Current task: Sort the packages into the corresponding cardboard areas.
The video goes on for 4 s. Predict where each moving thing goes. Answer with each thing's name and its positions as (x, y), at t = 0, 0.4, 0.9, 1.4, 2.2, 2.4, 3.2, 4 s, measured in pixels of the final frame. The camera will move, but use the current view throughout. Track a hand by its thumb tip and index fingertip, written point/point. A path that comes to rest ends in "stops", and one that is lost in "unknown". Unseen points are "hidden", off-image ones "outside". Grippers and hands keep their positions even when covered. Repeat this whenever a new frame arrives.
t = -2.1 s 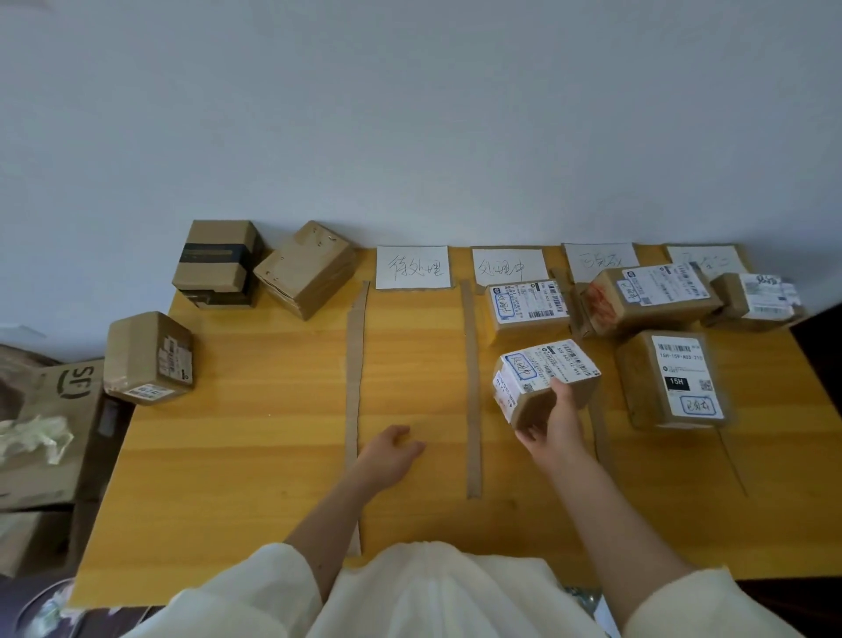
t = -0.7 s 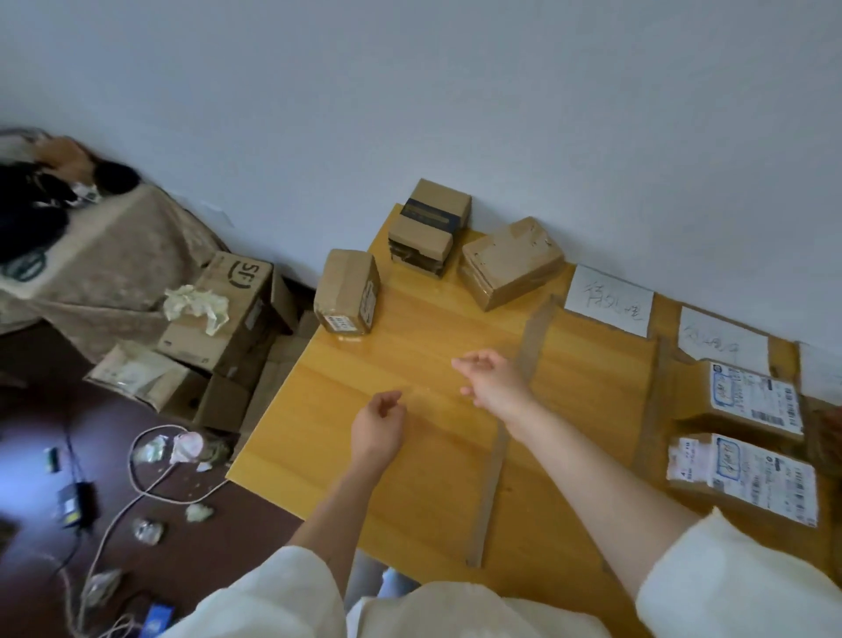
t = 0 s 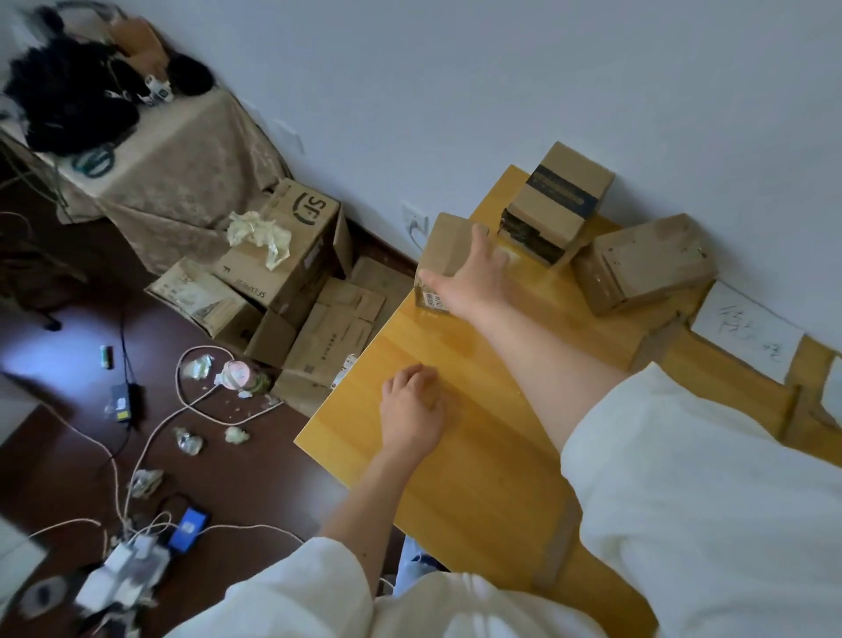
small taped cardboard box with barcode labels: (450, 260) (467, 257) (483, 277) (554, 349) (667, 434) (662, 449) (680, 447) (699, 442)
left hand: (438, 395)/(434, 369) (440, 397)/(436, 372) (446, 400)/(442, 375) (475, 403)/(467, 383) (670, 415)/(672, 432) (721, 443)/(715, 460) (753, 495)/(727, 491) (798, 507)/(739, 474)
right hand: (421, 272)/(479, 225) (436, 279)/(500, 236) (472, 294)/(521, 266) (567, 386)/(613, 352) (709, 530)/(773, 473) (792, 519)/(785, 513) (792, 537)/(766, 512) outside/(830, 520)

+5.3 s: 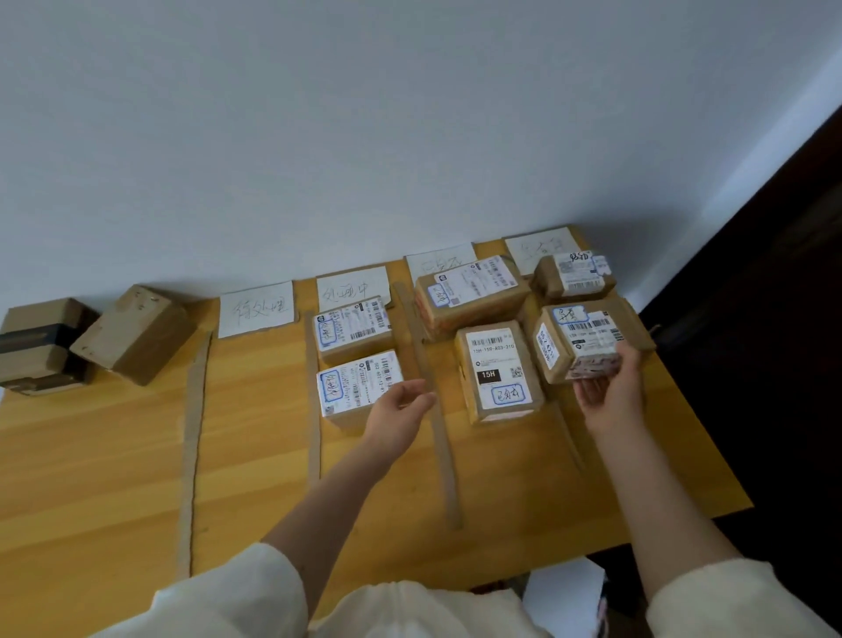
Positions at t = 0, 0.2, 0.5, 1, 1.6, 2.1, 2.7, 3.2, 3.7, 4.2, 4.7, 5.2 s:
small taped cardboard box with barcode labels: (585, 341) (602, 351) (598, 345) (592, 336) stops
brown cardboard box with 15H label: (133, 334) (133, 334) (133, 334) (133, 334) (133, 334) (133, 334) (133, 334) (129, 332) (126, 336) (93, 335) (79, 393) (138, 408)
left hand: (433, 393)/(427, 384) (455, 395)/(447, 383) (462, 389)/(452, 379) (454, 388)/(448, 379) (378, 410)/(379, 404) (202, 452)/(211, 448) (76, 474)/(77, 458) (88, 468)/(66, 446) (91, 467)/(68, 446) (78, 472)/(67, 455) (79, 462)/(88, 451) (100, 434)/(142, 432)
right hand: (613, 344)/(593, 352) (625, 350)/(608, 359) (617, 337)/(611, 352) (614, 339)/(601, 342) (425, 351)/(421, 362) (199, 447)/(212, 447) (92, 383)/(140, 355) (67, 335)/(137, 294) (62, 353)/(128, 299) (35, 360)/(106, 301) (48, 386)/(94, 366) (132, 402)/(138, 395)

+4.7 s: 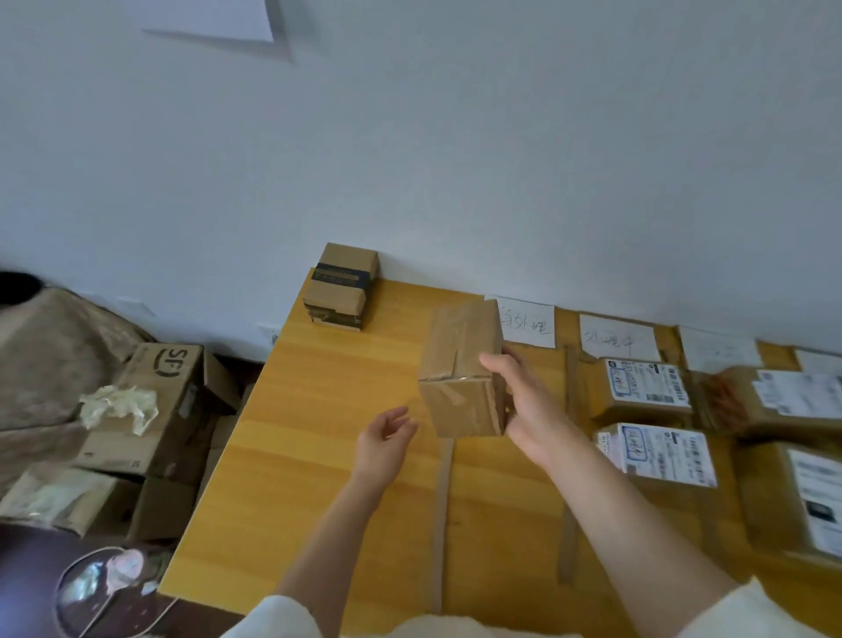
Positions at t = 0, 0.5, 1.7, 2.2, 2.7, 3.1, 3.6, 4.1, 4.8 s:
brown cardboard box with 15H label: (463, 367) (516, 403) (569, 473) (528, 438) (524, 437) (527, 434) (522, 362) (532, 357) (532, 357)
left hand: (413, 420)/(408, 410) (484, 416)/(508, 428) (565, 512)/(546, 421) (538, 454)/(511, 444) (529, 442)/(518, 452) (434, 433)/(424, 438) (384, 433)/(382, 431) (356, 393)/(348, 382) (332, 415)/(318, 382)
right hand: (477, 359)/(481, 347) (558, 409)/(541, 399) (574, 459)/(577, 357) (573, 465)/(583, 419) (566, 464)/(567, 436) (537, 441)/(545, 456) (500, 358)/(512, 372) (433, 366)/(429, 381) (334, 322)/(334, 290)

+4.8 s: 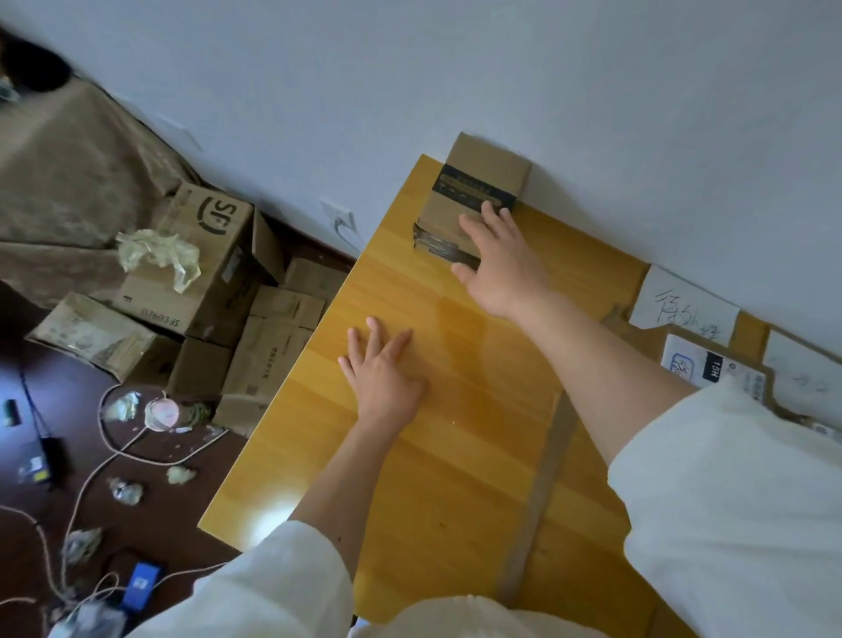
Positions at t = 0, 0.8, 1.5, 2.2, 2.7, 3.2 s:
cardboard box with black tape: (470, 200) (511, 280) (669, 364) (696, 469) (678, 545) (673, 508)
left hand: (420, 378)/(408, 327) (421, 376)/(408, 331) (589, 371)/(621, 388) (705, 493)/(704, 495) (695, 556)/(667, 548) (665, 529)/(640, 522)
right hand: (456, 261)/(464, 210) (480, 318)/(554, 265) (826, 434)/(701, 384) outside/(753, 531) outside/(728, 609) (742, 578)/(723, 597)

